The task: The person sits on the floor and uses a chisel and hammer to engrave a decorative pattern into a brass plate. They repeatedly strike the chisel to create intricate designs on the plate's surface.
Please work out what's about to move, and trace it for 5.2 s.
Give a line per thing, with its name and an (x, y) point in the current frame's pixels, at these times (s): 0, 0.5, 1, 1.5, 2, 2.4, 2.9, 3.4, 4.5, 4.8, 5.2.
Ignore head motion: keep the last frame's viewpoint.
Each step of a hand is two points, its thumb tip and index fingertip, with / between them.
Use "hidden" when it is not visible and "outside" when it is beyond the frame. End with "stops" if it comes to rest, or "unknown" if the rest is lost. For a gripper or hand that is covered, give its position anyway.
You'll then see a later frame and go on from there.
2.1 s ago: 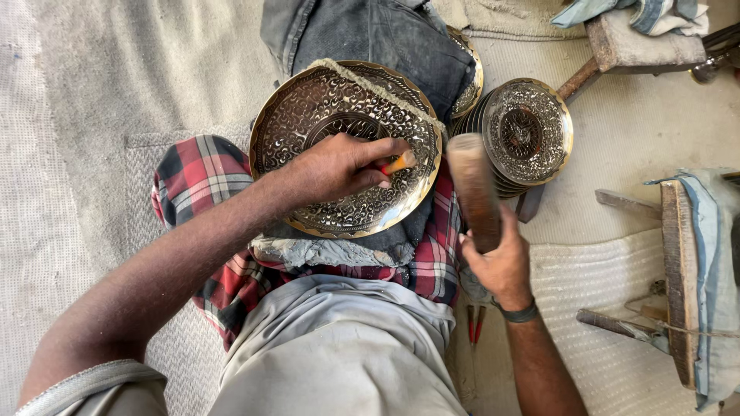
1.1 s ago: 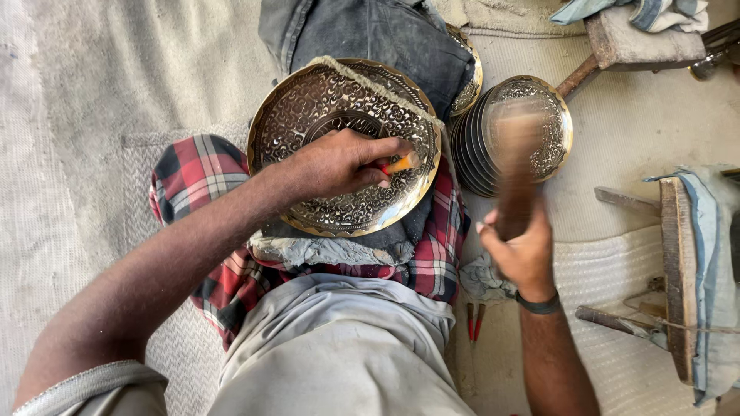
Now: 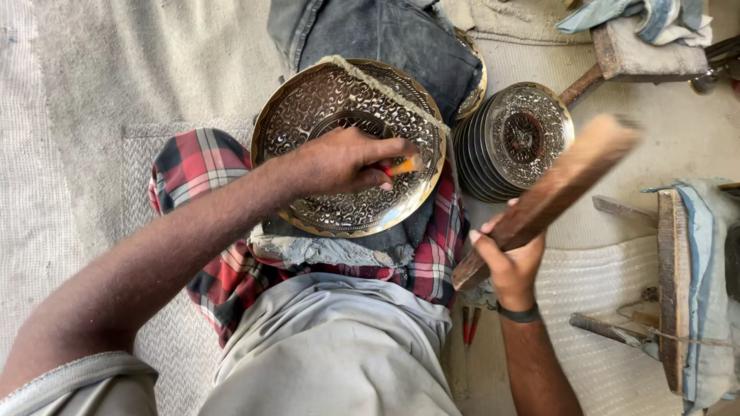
orange and red handled chisel: (399, 169) (397, 171) (398, 172) (398, 172) (397, 172) (396, 171) (396, 169) (395, 171) (391, 177) (392, 180) (345, 96)
wooden mallet stick: (543, 202) (469, 197) (478, 193) (520, 202) (479, 199) (492, 205) (503, 199) (497, 197) (500, 207) (471, 211) (494, 213)
left hand: (393, 191)/(415, 158) (391, 189)/(417, 156) (391, 192)/(416, 159) (392, 192)/(418, 160) (389, 189)/(418, 159) (385, 188)/(420, 160) (382, 186)/(418, 158) (378, 189)/(417, 158) (375, 193)/(416, 168) (374, 196)/(416, 174) (357, 133)/(354, 81)
right hand: (479, 233)/(512, 201) (475, 233)/(499, 199) (469, 235)/(493, 204) (466, 239)/(491, 211) (467, 239)/(490, 212) (463, 240)/(491, 213) (467, 237)/(492, 208) (465, 236)/(492, 208) (462, 239)/(489, 210) (460, 242)/(489, 217) (455, 248)/(483, 226)

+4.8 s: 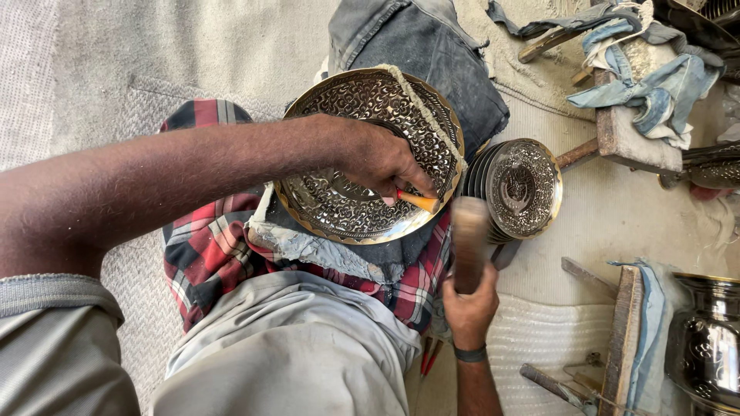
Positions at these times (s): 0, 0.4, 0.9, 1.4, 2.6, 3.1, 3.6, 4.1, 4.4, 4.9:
orange and red handled chisel: (415, 200) (406, 110) (372, 158) (371, 161) (372, 165) (371, 158) (370, 162) (372, 166) (370, 162) (369, 169)
wooden mallet stick: (468, 248) (488, 256) (456, 205) (495, 196) (484, 205) (491, 175) (478, 191) (483, 201) (473, 188) (479, 212)
left hand: (395, 210)/(439, 201) (406, 148)/(420, 100) (372, 180)/(376, 141) (371, 179)/(375, 137) (374, 185)/(380, 142) (372, 184)/(377, 142) stops
right hand: (450, 274)/(483, 258) (443, 279)/(475, 265) (470, 238)/(501, 201) (500, 220)/(518, 162) (496, 231)/(516, 183) (493, 228)/(520, 181) (503, 225)/(515, 180) (499, 225)/(518, 176) (494, 219)/(513, 179) (488, 241)/(508, 186)

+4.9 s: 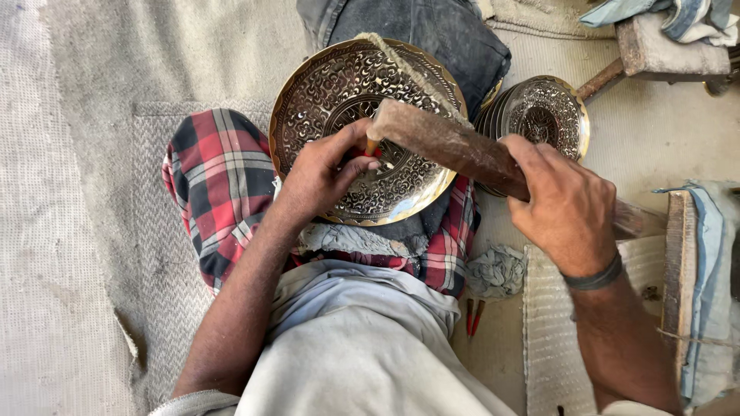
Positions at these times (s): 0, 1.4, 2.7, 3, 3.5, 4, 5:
orange and red handled chisel: (371, 146) (354, 150) (360, 141) (358, 141) (358, 141) (360, 144) (362, 128)
wooden mallet stick: (491, 165) (465, 143) (488, 102) (498, 92) (511, 103) (472, 136) (470, 147)
left hand: (375, 165)/(371, 122) (365, 163)/(352, 131) (368, 165)/(359, 132) (366, 162)/(357, 129) (366, 163)/(357, 125) (366, 163)/(361, 127) (371, 148)/(363, 107)
right hand: (506, 193)/(516, 133) (497, 164)/(488, 109) (496, 167)/(496, 115) (494, 165)/(501, 120) (497, 165)/(509, 127) (498, 176)/(505, 113) (491, 190)/(510, 131)

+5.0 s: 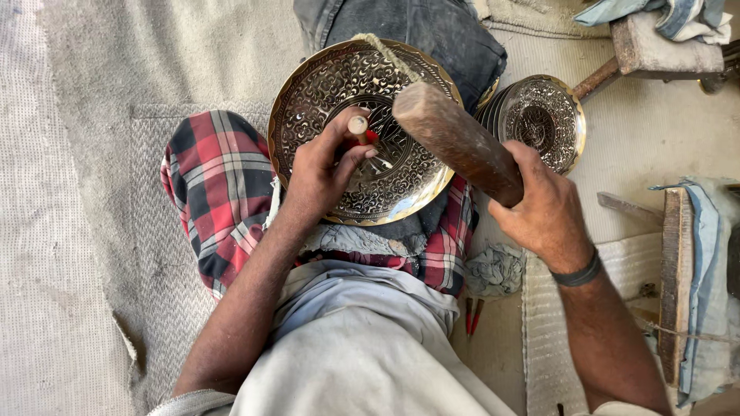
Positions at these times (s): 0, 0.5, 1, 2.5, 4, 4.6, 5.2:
orange and red handled chisel: (361, 132) (367, 142) (366, 129) (374, 132) (376, 137) (362, 141) (362, 135)
wooden mallet stick: (468, 150) (505, 149) (484, 118) (484, 127) (509, 136) (473, 144) (502, 111)
left hand: (370, 151)/(362, 111) (370, 150)/(365, 110) (374, 153)/(366, 106) (377, 157)/(378, 108) (378, 162)/(386, 118) (369, 159)/(362, 117) (367, 160)/(361, 114)
right hand: (489, 192)/(507, 134) (503, 161)/(496, 110) (504, 184)/(504, 119) (497, 193)/(512, 134) (493, 201)/(512, 144) (493, 174)/(496, 115) (489, 179)/(496, 117)

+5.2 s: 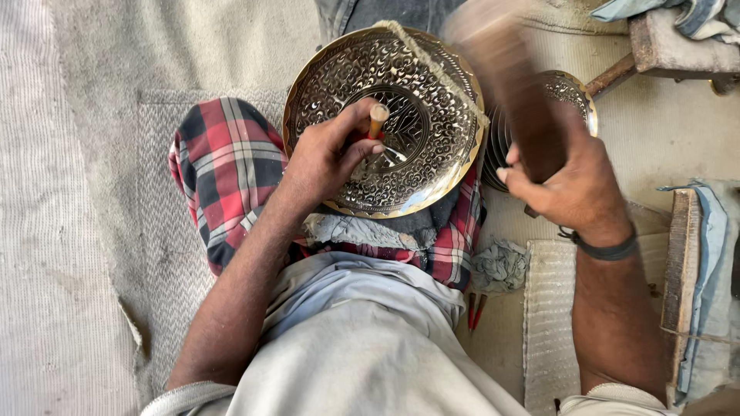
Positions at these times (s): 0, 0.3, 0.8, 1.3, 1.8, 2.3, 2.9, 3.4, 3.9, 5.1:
orange and red handled chisel: (376, 125) (377, 127) (379, 133) (374, 123) (376, 121) (374, 124) (369, 136) (369, 136) (370, 132) (367, 137)
wooden mallet stick: (520, 104) (512, 101) (476, 145) (521, 89) (534, 95) (555, 101) (472, 146) (466, 138) (459, 136) (458, 144)
left hand: (380, 150)/(375, 103) (380, 153)/(376, 105) (382, 152)/(380, 105) (379, 150)/(375, 105) (379, 149)/(374, 101) (377, 149)/(372, 102) (376, 152)/(373, 106) (374, 153)/(372, 107) (375, 153)/(373, 109) (359, 151)/(361, 121)
right hand: (503, 173)/(514, 110) (502, 165)/(513, 116) (505, 182)/(515, 117) (506, 156)/(510, 99) (498, 165)/(512, 109) (499, 169)/(516, 127) (495, 177)/(508, 118) (494, 170)/(506, 115) (492, 173)/(503, 134) (486, 191)/(506, 151)

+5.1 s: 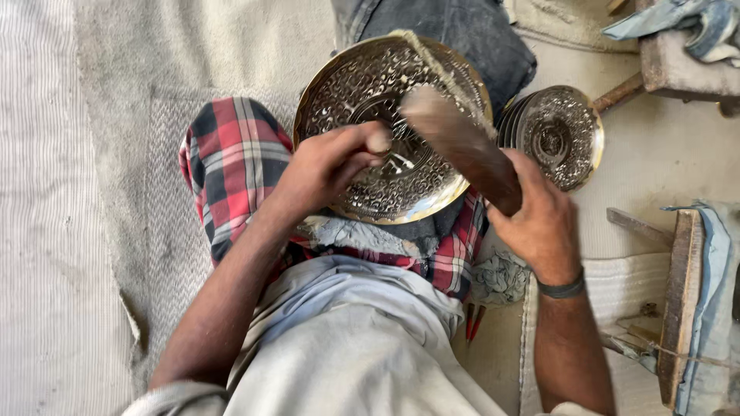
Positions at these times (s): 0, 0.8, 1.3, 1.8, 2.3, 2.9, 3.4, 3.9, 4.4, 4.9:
orange and red handled chisel: (378, 144) (230, 92) (229, 88) (225, 95) (433, 147) (431, 155) stops
wooden mallet stick: (468, 154) hidden hidden hidden (491, 279) (585, 198) (511, 181) (489, 185) stops
large engraved brass plate: (393, 129) (393, 129) (407, 145) (436, 137) stops
left hand: (369, 158)/(373, 128) (251, 107)/(228, 84) (248, 106)/(227, 83) (273, 121)/(242, 86) (424, 168)/(452, 130) (420, 173)/(444, 144) (422, 173)/(453, 145) (424, 171)/(454, 143) stops
right hand: (494, 202)/(516, 163) (463, 215)/(463, 212) (465, 146)/(477, 149) (463, 258)/(470, 254) (467, 290)/(483, 275) (496, 217)/(536, 192) (500, 220)/(532, 192) stops

